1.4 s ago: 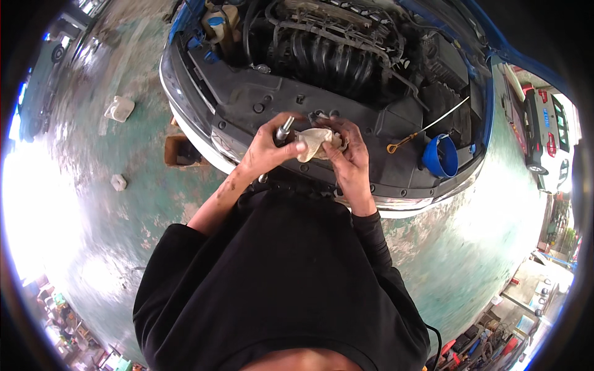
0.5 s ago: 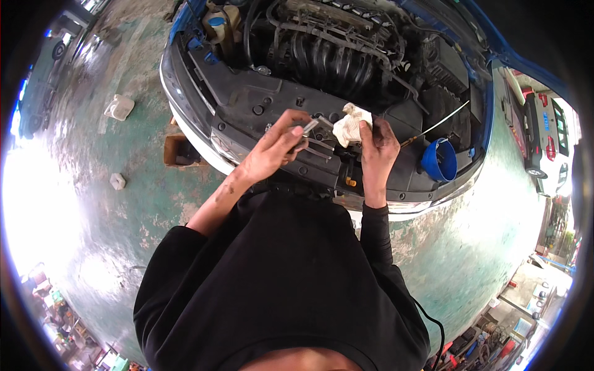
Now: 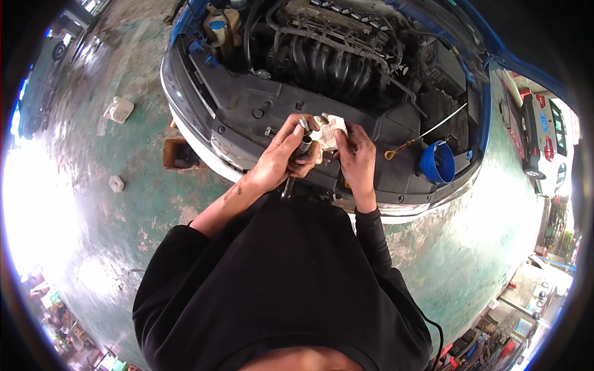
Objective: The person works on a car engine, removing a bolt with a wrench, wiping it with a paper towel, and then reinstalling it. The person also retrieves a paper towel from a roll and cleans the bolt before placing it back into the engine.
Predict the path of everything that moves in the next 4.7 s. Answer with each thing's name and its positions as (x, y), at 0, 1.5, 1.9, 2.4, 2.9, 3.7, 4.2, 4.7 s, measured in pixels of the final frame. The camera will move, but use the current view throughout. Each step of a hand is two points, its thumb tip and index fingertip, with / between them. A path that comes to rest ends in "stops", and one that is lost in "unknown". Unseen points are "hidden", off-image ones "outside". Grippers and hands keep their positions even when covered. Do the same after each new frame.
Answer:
crumpled white paper towel: (328, 132) (271, 133) (283, 152) (273, 157) (270, 160) (281, 177) (282, 180) (277, 182)
long metal socket wrench: (295, 167) (285, 176) (290, 177) (279, 173) (284, 160) (297, 158) (305, 158) (325, 169)
silver bolt: (304, 125) (255, 105) (280, 138) (267, 136) (265, 135) (279, 140) (271, 157) (279, 165)
left hand: (297, 126)/(316, 130) (259, 123)/(256, 111) (280, 147)/(277, 138) (271, 144)/(271, 136) (270, 143)/(272, 132) (283, 151)/(281, 136) (274, 165)/(272, 155) (271, 179)/(274, 167)
right hand: (337, 131)/(339, 128) (284, 151)/(284, 132) (281, 162)/(291, 140) (272, 163)/(274, 159) (281, 159)/(291, 149) (294, 149)/(288, 144) (286, 165)/(290, 157) (307, 182)/(302, 162)

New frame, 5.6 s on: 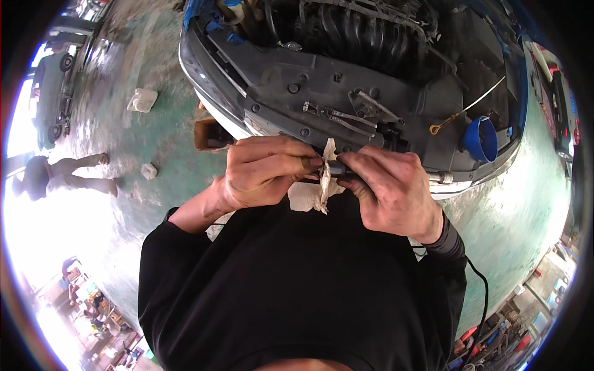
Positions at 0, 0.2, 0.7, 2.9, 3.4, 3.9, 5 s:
crumpled white paper towel: (317, 185) (317, 189) (334, 194) (353, 199) (354, 195) (414, 113) (373, 102)
long metal socket wrench: (376, 173) (378, 177) (386, 183) (398, 216) (399, 211) (427, 154) (384, 180)
silver bolt: (316, 167) (319, 168) hidden hidden hidden (417, 125) (408, 127)
left hand: (306, 163)/(314, 162) (309, 162)/(315, 161) (329, 171)/(331, 169) (329, 230)/(332, 218) (334, 225)/(342, 208) (399, 172)/(410, 143) (388, 148)/(397, 138)
right hand: (357, 182)/(348, 159) (359, 186)/(350, 163) (368, 187)/(361, 166) (377, 232)/(373, 217) (377, 226)/(374, 211) (407, 155)/(445, 131) (417, 136)/(401, 132)

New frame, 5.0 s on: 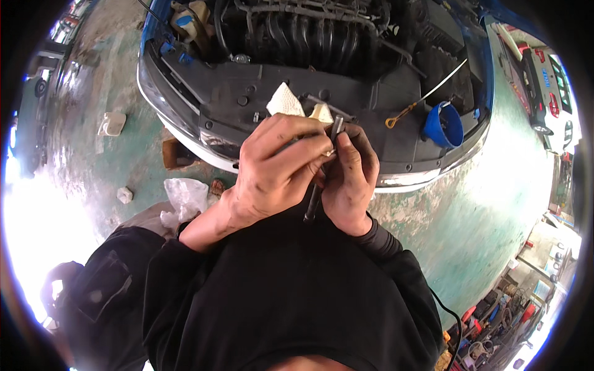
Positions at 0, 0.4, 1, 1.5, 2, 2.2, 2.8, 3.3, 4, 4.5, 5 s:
crumpled white paper towel: (295, 108) (326, 127) (290, 163) (303, 154) (298, 142) (304, 154) (292, 169) (286, 162) (257, 117) (252, 111) (252, 111)
long metal socket wrench: (317, 185) (325, 198) (320, 194) (324, 183) (323, 174) (319, 180) (312, 187) (312, 183) (318, 179) (319, 163) (349, 111)
silver bolt: (338, 127) (348, 147) (330, 151) (330, 142) (336, 128) (345, 126) (326, 133) (327, 131) (341, 130) (341, 107) (379, 99)
left hand: (320, 152)/(324, 141) (329, 166)/(324, 153) (310, 172)/(310, 152) (318, 167)/(318, 144) (313, 152)/(311, 136) (318, 148)/(320, 130) (309, 152)/(301, 140) (312, 157)/(310, 133) (266, 103)/(262, 96) (275, 88)/(281, 85) (354, 120)/(341, 115)
right hand: (347, 135)/(331, 133) (358, 158)/(339, 150) (337, 165)/(335, 135) (331, 152)/(328, 139) (333, 144)/(334, 126) (344, 138)/(340, 135) (335, 142)/(324, 145) (341, 138)/(320, 131) (348, 137)/(330, 136) (348, 113)/(337, 114) (394, 92)/(396, 78)

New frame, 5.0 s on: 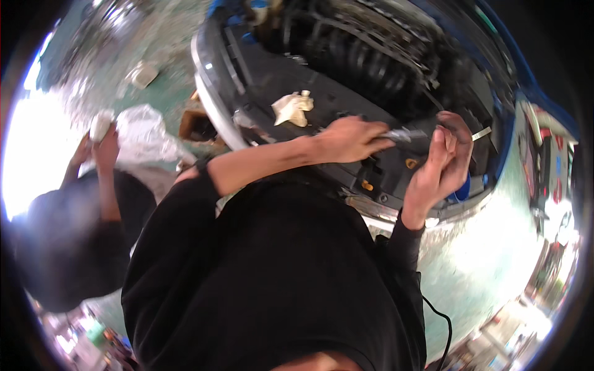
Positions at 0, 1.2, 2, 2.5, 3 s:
long metal socket wrench: (388, 136) hidden (433, 176) (427, 181) (400, 123)
silver bolt: (416, 134) hidden (449, 174) (440, 180) (419, 119)
left hand: (391, 145)/(379, 139) (365, 184)/(361, 190) (362, 175)/(353, 170) (360, 169)/(351, 165) (394, 130)/(386, 131)
right hand: (441, 127)/(445, 118) (350, 191)/(313, 170) (327, 201)/(306, 196) (316, 217)/(296, 215) (209, 122)/(194, 99)

